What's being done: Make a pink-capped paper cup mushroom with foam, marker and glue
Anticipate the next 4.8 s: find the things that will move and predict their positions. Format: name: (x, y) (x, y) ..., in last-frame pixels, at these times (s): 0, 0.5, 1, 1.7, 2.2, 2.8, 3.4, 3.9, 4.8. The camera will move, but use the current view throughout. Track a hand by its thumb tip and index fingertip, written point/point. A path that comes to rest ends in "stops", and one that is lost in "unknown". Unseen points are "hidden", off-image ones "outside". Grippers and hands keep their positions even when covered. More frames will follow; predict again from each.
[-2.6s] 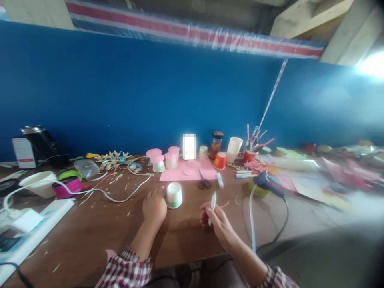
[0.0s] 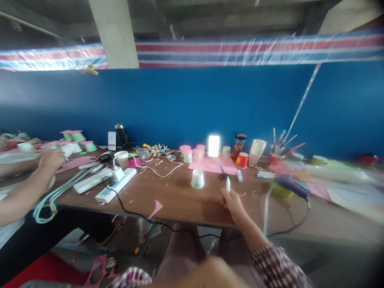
white paper cup with green print: (197, 179) (202, 178) (209, 180) stops
white marker pen: (228, 188) (215, 176) (222, 176) (227, 176) stops
left hand: outside/(249, 276) (205, 184)/(198, 170) (205, 164)/(205, 168) (205, 167)/(204, 170) (194, 171)/(194, 173) (173, 168)/(174, 170) (168, 170)/(167, 173) (180, 168)/(178, 170) (193, 174)/(193, 167)
right hand: (222, 187)/(221, 192) (213, 175)/(210, 177) (219, 176)/(217, 179) (225, 175)/(221, 175) stops

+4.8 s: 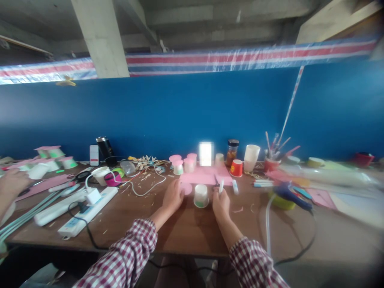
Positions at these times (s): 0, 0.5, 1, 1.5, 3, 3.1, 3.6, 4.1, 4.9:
white marker pen: (221, 189) (220, 189) (221, 190) (220, 190) (227, 172) (225, 170) (218, 165) (226, 167) (245, 191)
left hand: (183, 189)/(183, 180) (177, 187)/(179, 186) (177, 187)/(176, 198) (173, 188)/(174, 193) (180, 177)/(183, 172) (180, 177)/(182, 172) (181, 176)/(183, 171) (185, 175)/(187, 171) (185, 177)/(186, 172)
right hand: (217, 190)/(214, 189) (216, 190)/(214, 189) (215, 191)/(214, 189) (216, 191)/(214, 189) (223, 178)/(223, 177) (222, 177)/(222, 176) (219, 169)/(218, 167) (227, 173)/(228, 174) (249, 191)/(251, 189)

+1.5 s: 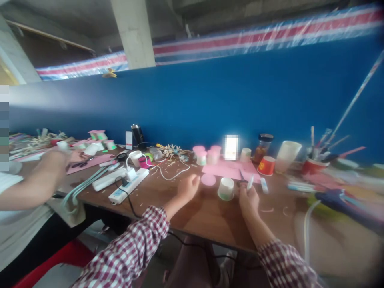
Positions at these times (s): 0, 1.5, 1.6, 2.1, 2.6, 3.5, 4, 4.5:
white marker pen: (249, 186) (259, 170) (256, 168) (247, 161) (257, 166) (278, 196) (278, 193) hidden
left hand: (198, 176)/(199, 181) (205, 168)/(207, 162) (204, 167)/(206, 162) (205, 166)/(207, 161) (209, 166)/(211, 162) stops
right hand: (243, 185)/(240, 184) (252, 173)/(252, 172) (250, 172)/(250, 171) (246, 164)/(245, 162) (255, 168)/(257, 170) (282, 191)/(284, 190) (280, 199)/(281, 203) (262, 182)/(262, 183)

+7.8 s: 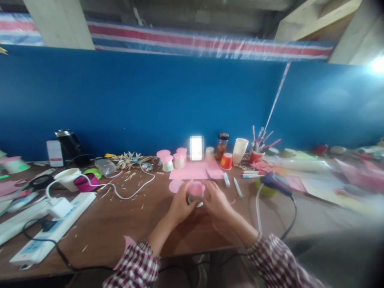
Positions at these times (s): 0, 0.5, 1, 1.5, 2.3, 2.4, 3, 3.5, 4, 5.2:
pink foam circle: (196, 189) (196, 190) (197, 189) (197, 189) (196, 188) (196, 187) (202, 178) (202, 172) (197, 176) (199, 176)
right hand: (204, 196)/(200, 182) (206, 195)/(201, 186) (206, 195)/(201, 185) (204, 195)/(199, 183) (197, 196)/(199, 179) (197, 194)/(199, 178) (202, 181)/(204, 175) (201, 175)/(202, 167) (198, 180)/(196, 170) (283, 189)/(282, 186)

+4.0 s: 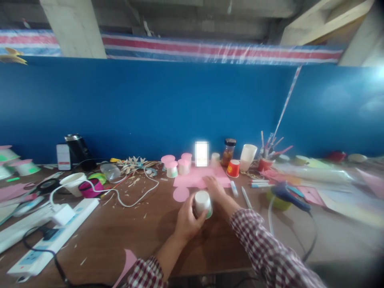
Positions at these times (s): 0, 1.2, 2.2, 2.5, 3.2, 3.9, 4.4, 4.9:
blue hot glue gun: (290, 195) (290, 193) (268, 188) (243, 199) (238, 223) (243, 214) stops
left hand: (204, 211)/(197, 194) (206, 212)/(199, 195) (205, 213)/(201, 195) (208, 216)/(204, 198) (207, 215)/(205, 198) (206, 213)/(203, 196) stops
right hand: (203, 188)/(201, 177) (298, 202)/(297, 199) (277, 203)/(270, 205) (255, 214)/(250, 215) (248, 233)/(240, 220) (252, 228)/(246, 217) (254, 227)/(249, 224) (252, 227)/(250, 227)

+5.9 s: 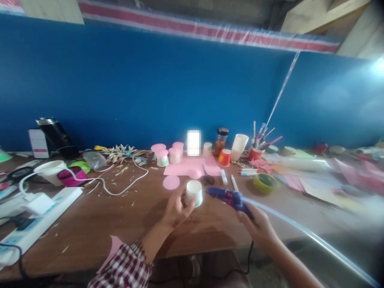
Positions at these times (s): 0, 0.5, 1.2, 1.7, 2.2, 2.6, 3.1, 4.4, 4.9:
white paper cup with green print: (193, 193) (194, 193) (193, 193) (193, 193) (194, 192) (193, 192) (187, 174) (183, 177) (185, 180)
pink foam circle: (194, 174) (194, 174) (194, 174) (194, 174) (194, 174) (194, 174) (194, 174) (194, 164) (188, 172)
blue hot glue gun: (229, 198) (227, 200) (228, 198) (229, 197) (231, 197) (271, 177) (271, 181) (263, 180) (263, 180)
left hand: (195, 200)/(193, 186) (195, 201)/(192, 184) (195, 200)/(193, 185) (195, 200)/(192, 186) (195, 200)/(192, 185) (194, 200)/(190, 185) (191, 180)/(185, 170) (185, 182)/(179, 169) (189, 184)/(182, 171)
right hand: (238, 211)/(234, 207) (237, 211)/(235, 213) (241, 206)/(240, 218) (241, 206)/(241, 218) (243, 206)/(241, 215) (275, 186)/(274, 179) (273, 186)/(275, 177) (196, 164)/(195, 164) (192, 176)/(188, 170)

